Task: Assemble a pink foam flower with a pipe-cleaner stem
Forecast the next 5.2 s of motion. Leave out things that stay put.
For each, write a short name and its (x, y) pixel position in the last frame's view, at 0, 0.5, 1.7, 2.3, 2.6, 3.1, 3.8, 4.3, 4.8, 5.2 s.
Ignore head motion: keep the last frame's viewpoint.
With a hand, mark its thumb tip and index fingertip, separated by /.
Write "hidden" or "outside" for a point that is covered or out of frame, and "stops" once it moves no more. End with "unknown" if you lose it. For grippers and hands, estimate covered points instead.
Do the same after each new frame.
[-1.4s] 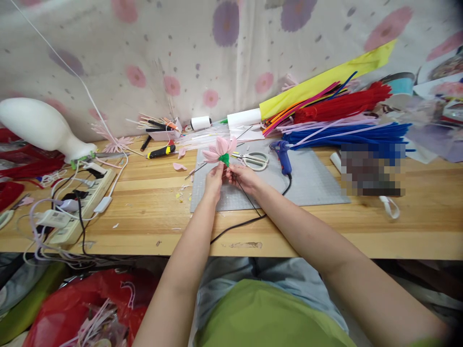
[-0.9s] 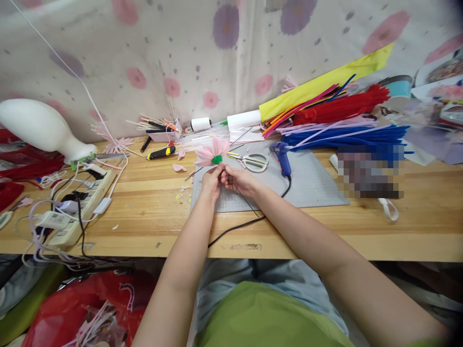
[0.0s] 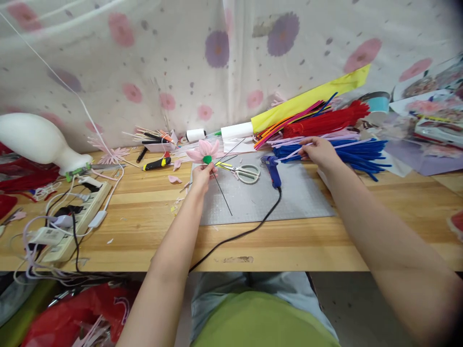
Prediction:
pink flower with wire stem: (206, 154) (208, 159) (206, 151) (222, 148) (219, 151) (206, 149) (207, 153) stops
right hand: (303, 148)/(297, 145) (295, 152)/(290, 149) (215, 171)/(216, 169) (226, 163)/(227, 165) (223, 166)/(225, 168) (220, 168)/(225, 170) (291, 148)/(289, 145) (288, 148)/(285, 147) (286, 149)/(283, 147) (273, 143)/(276, 143)

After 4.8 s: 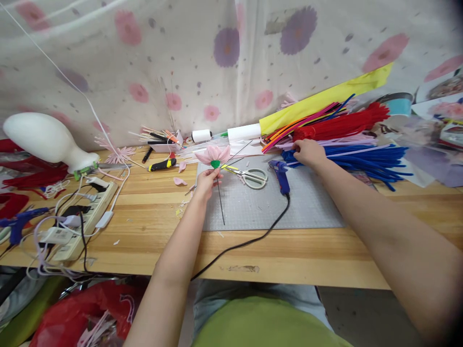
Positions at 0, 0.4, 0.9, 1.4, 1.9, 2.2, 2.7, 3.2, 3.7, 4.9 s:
pink flower with wire stem: (214, 159) (213, 158) (203, 144) (200, 142) (224, 148) (226, 149) (227, 149) (226, 145) (200, 140) (139, 159)
blue pipe cleaner: hidden (317, 155) (219, 137) (223, 177) (224, 191) (224, 210) (228, 215) (219, 210) (217, 171) (197, 179)
left hand: (221, 168)/(219, 171) (220, 167)/(219, 170) (213, 153)/(212, 156) (207, 151)/(207, 156) (228, 157)/(229, 162) (229, 159)/(230, 162) (228, 159)/(232, 161) (228, 155)/(229, 156) (205, 148)/(207, 149) (147, 162)/(153, 164)
right hand: (296, 153)/(292, 150) (282, 147)/(285, 147) (218, 107)/(223, 108) (221, 130)/(226, 133) (233, 156)/(238, 155) (232, 160)/(236, 159) (228, 166)/(230, 165) (226, 163)/(228, 161) (216, 180)/(219, 182) (253, 178)/(254, 175)

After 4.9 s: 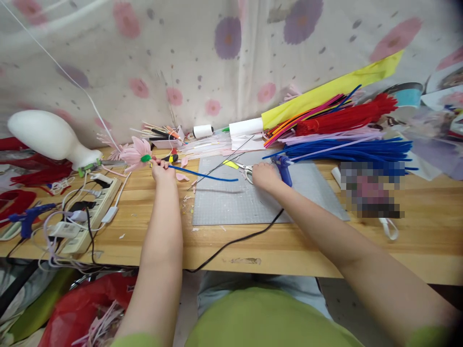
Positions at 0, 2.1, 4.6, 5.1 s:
pink flower with wire stem: (140, 155) (155, 152) (210, 158) (207, 159)
blue pipe cleaner: (199, 174) (195, 172) (215, 199) (214, 199)
white-handled scissors: (246, 172) (237, 183) (246, 193) (246, 193)
left hand: (149, 158)/(155, 160) (166, 155)/(171, 155) (213, 169)/(216, 169) (208, 169)/(213, 168)
right hand: (255, 173)/(255, 170) (236, 185)/(240, 176) unknown

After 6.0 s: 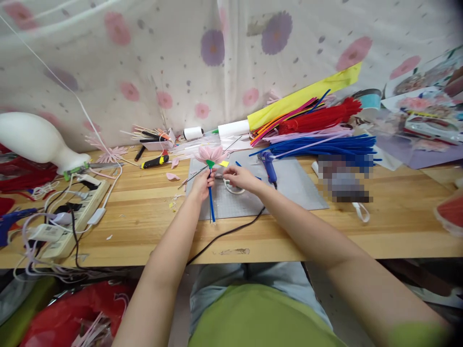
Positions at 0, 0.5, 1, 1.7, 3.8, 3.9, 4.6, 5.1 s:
pink flower with wire stem: (211, 158) (214, 157) (214, 158) (200, 159) (189, 163) (188, 163) (180, 164) (182, 161)
blue pipe cleaner: (211, 202) (215, 203) (216, 202) (210, 201) (211, 208) (211, 206) (210, 193) (209, 195)
blue pipe cleaner: hidden hidden hidden hidden (201, 159) (190, 163) (238, 195) (231, 194)
left hand: (211, 170)/(216, 170) (215, 169)/(216, 171) (217, 170)/(219, 172) (205, 171)/(205, 172) (192, 171)/(198, 172) unknown
right hand: (225, 177)/(223, 178) (213, 166)/(214, 169) (212, 167)/(215, 170) (245, 160)/(240, 158) (176, 184)/(166, 186) (187, 164)/(173, 162) (195, 176)/(196, 175) (194, 176)/(196, 177)

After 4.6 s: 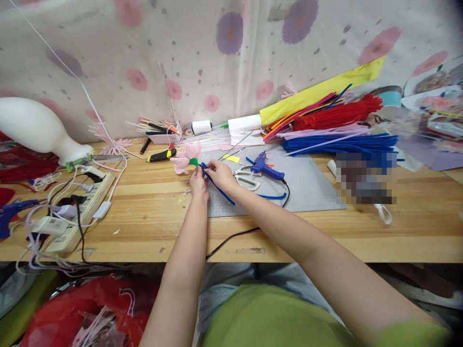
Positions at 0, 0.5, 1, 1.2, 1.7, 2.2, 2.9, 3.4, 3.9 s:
pink flower with wire stem: (190, 157) (192, 155) (156, 166) (152, 169) (150, 171) (150, 172) (138, 167) (132, 91) (173, 62)
blue pipe cleaner: (220, 189) (219, 191) (196, 184) (194, 183) (190, 184) (190, 184) (183, 180) (172, 148) (186, 143)
blue pipe cleaner: (250, 192) (242, 191) (209, 184) (208, 185) (207, 188) (206, 188) (199, 183) (184, 162) (194, 155)
white-handled scissors: (244, 178) (244, 178) (244, 178) (244, 178) (244, 178) (244, 178) (244, 178) (243, 177) (233, 162)
blue hot glue gun: (265, 168) (265, 168) (265, 168) (265, 168) (263, 165) (287, 152) (287, 159) stops
left hand: (199, 166)/(202, 165) (201, 164)/(204, 163) (168, 167)/(172, 170) (163, 170)/(166, 171) (161, 171)/(164, 172) (161, 169)/(163, 173) (149, 167)/(152, 168) (147, 110)/(150, 109) (174, 84)/(180, 89)
right hand: (206, 170)/(206, 170) (204, 170)/(206, 171) (218, 186)/(215, 192) (219, 190)/(216, 195) (269, 176)/(269, 164) (280, 158)/(283, 160) (261, 179)/(260, 175) (244, 184)/(244, 171) (232, 179)/(235, 162)

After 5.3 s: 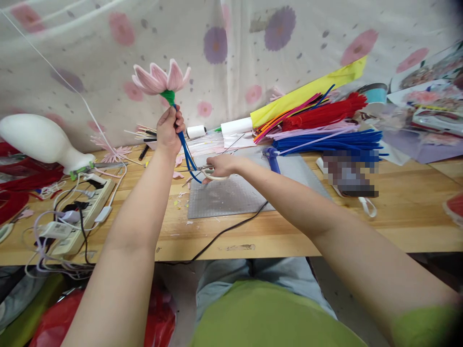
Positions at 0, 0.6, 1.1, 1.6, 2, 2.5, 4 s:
pink flower with wire stem: (164, 84) (154, 87) (183, 121) (229, 159) (227, 161) (211, 160) (210, 161)
blue pipe cleaner: (187, 150) (183, 148) (187, 174) (210, 204) (213, 205) (224, 204) (232, 199)
blue pipe cleaner: (187, 162) (185, 149) (190, 175) (213, 205) (217, 205) (233, 200) (235, 200)
white-handled scissors: (208, 173) (206, 172) (233, 171) (241, 166) stops
left hand: (172, 102)/(176, 105) (163, 105)/(169, 107) (187, 138)/(188, 136) (228, 172)/(230, 174) (228, 175)/(230, 176) (221, 171)/(222, 171) (218, 167)/(225, 170)
right hand: (203, 184)/(209, 170) (203, 180)/(211, 171) (233, 175)/(235, 166) (228, 170)/(227, 173) (223, 170)/(226, 174) (217, 180)/(226, 178) (221, 180)/(223, 182)

